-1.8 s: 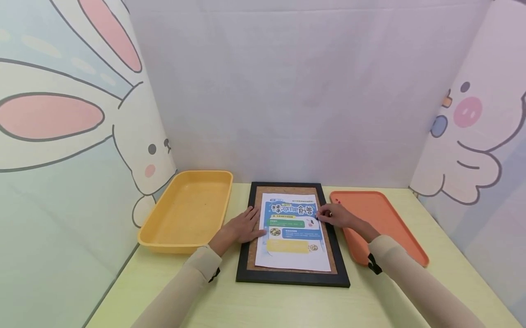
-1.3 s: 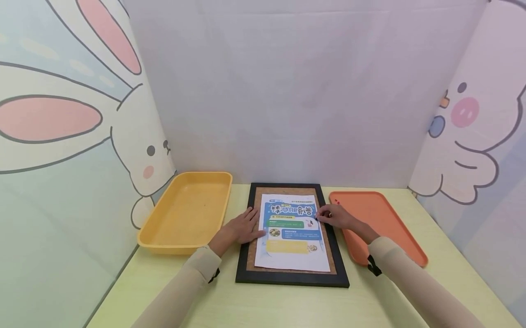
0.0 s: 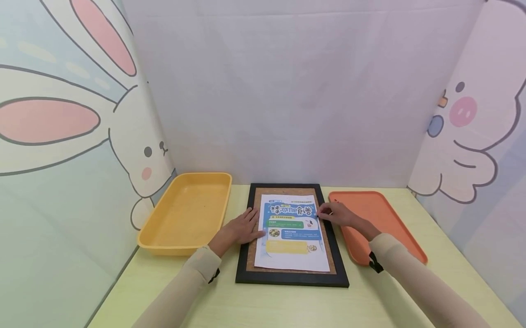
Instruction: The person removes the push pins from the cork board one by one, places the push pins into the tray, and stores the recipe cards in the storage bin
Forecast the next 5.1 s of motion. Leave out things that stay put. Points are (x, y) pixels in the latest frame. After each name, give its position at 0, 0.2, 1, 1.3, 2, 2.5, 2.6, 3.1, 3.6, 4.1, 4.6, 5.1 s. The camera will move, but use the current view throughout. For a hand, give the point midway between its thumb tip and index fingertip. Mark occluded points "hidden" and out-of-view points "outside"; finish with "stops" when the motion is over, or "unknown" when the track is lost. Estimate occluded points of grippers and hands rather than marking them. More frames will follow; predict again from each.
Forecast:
black push pin: (316, 217) (319, 215) (327, 211) (331, 212) (340, 211) stops
right hand: (321, 218) (322, 217) (331, 213) (335, 213) (343, 213) stops

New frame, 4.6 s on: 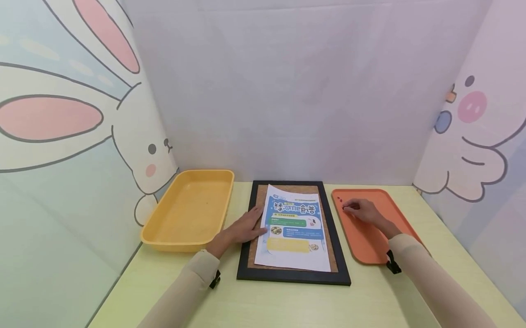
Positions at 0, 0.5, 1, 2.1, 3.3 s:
colorful printed recipe card: (293, 228) (293, 228) (292, 227) (275, 216) (221, 203)
left hand: (267, 219) (267, 220) (266, 219) (250, 204) (194, 196)
right hand: (347, 210) (347, 210) (348, 210) (343, 204) (342, 199)

